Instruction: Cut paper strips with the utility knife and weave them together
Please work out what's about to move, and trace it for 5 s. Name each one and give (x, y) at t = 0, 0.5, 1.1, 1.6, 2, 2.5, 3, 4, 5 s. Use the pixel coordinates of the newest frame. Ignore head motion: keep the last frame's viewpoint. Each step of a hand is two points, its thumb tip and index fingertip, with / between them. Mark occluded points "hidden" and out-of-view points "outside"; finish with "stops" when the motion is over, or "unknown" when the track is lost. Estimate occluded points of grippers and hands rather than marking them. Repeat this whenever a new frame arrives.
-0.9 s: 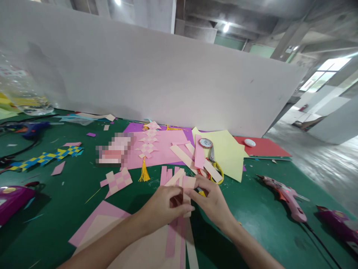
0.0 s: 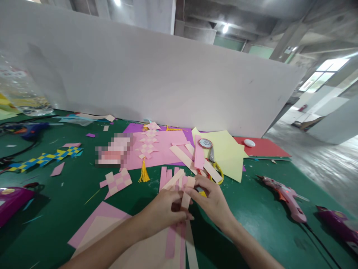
peach paper strip: (187, 196) (187, 199) (187, 199) (187, 201) (187, 201) (186, 203) (186, 203) (191, 193) (192, 188)
left hand: (191, 217)/(189, 213) (196, 221)/(190, 217) (194, 221)/(191, 218) (195, 222)/(191, 222) (195, 222)/(190, 223) (197, 215)/(187, 224) (196, 215)/(187, 223) (193, 204)/(188, 219) (190, 196)/(187, 215)
right hand: (187, 187)/(189, 194) (188, 187)/(196, 200) (187, 188)/(193, 199) (187, 188)/(192, 198) (187, 187)/(192, 198) (187, 187)/(191, 198) (187, 187)/(191, 198) (194, 180)/(195, 190) (201, 178)/(199, 185)

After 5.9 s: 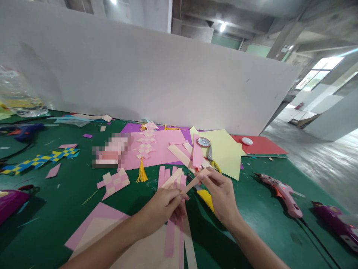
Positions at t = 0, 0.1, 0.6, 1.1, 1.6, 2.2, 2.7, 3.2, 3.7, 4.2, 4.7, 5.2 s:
left hand: (186, 194)/(189, 204) (186, 193)/(190, 203) (187, 195)/(188, 207) (188, 195)/(188, 210) (189, 198)/(189, 212) (189, 196)/(191, 210) (189, 195)/(186, 212) (190, 196)/(185, 220) (187, 197)/(192, 207) (189, 200)/(189, 218) (185, 196)/(191, 211) (190, 202)/(187, 220)

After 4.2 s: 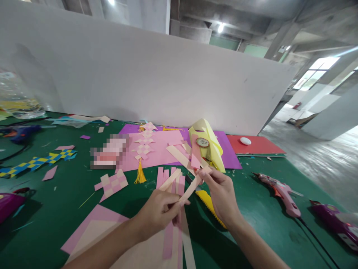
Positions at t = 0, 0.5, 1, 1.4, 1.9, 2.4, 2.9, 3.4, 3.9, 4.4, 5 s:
left hand: (187, 201)/(187, 219) (183, 197)/(190, 212) (188, 203)/(185, 222) (182, 202)/(190, 212) (187, 205)/(189, 216) (181, 206)/(184, 222) (183, 206)/(186, 218) (182, 206)/(186, 219) (182, 206)/(183, 222) (183, 205)/(182, 221) (186, 202)/(179, 221)

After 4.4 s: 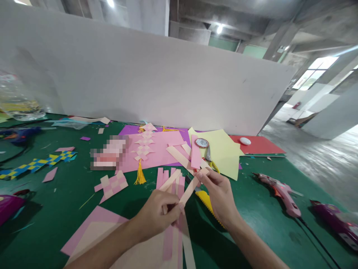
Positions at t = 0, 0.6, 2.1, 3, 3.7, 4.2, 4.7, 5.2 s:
peach paper strip: (189, 191) (189, 191) (189, 189) (189, 189) (189, 191) (179, 205) (178, 206) (176, 198)
left hand: (183, 206)/(182, 222) (185, 203)/(179, 221) (185, 200)/(184, 217) (185, 199)/(185, 217) (189, 208)/(183, 222) (183, 190)/(190, 205) (184, 195)/(188, 204) (184, 194)/(183, 203)
right hand: (199, 172)/(199, 186) (198, 174)/(196, 185) (199, 174)/(198, 185) (200, 172)/(199, 184) (200, 173)/(200, 186) (183, 191)/(184, 197) (184, 191)/(184, 196) (187, 188)/(182, 196)

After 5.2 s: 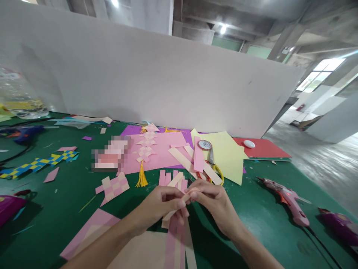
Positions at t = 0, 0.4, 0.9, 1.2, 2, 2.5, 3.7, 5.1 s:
peach paper strip: (180, 204) (176, 199) (178, 196) (178, 196) (179, 190) (182, 184) (154, 164) (155, 157)
left hand: (189, 200)/(188, 209) (186, 196)/(186, 198) (186, 195)/(185, 196) (187, 195)/(186, 195) (185, 190)/(180, 192) (175, 178)/(177, 179) (154, 168)/(157, 159) (155, 167)/(160, 161)
right hand: (191, 194)/(187, 203) (189, 189)/(180, 187) (188, 191)/(183, 191) (188, 191)/(186, 190) (188, 191)/(185, 191) (200, 181)/(198, 186) (167, 210)/(165, 206) (182, 200)/(175, 204)

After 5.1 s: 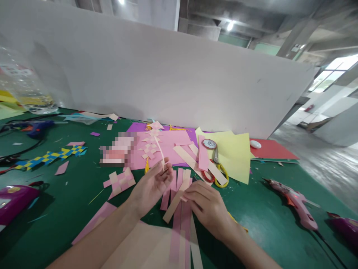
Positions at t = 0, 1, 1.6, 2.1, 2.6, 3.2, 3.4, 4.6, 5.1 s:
peach paper strip: (161, 154) (174, 167) (176, 172) (183, 183) (182, 182) (186, 185) (185, 184) (188, 184) (192, 186)
pink paper strip: (166, 197) (212, 190) (200, 191) (192, 187) (188, 185) (184, 196) (182, 194) (186, 188) (183, 184)
left hand: (162, 163)/(166, 158) (179, 176)/(181, 177) (182, 180)/(183, 181) (192, 195)/(185, 195) (190, 188)/(186, 196) (191, 188)/(190, 193) (189, 187)/(190, 196) (188, 186)/(186, 195) (185, 182)/(180, 192)
right hand: (188, 197)/(181, 200) (211, 191)/(217, 194) (194, 192)/(189, 187) (193, 191)/(192, 195) (195, 191)/(190, 187) (199, 191)/(192, 173) (200, 192)/(193, 174) (195, 189)/(195, 201) (198, 189)/(198, 201)

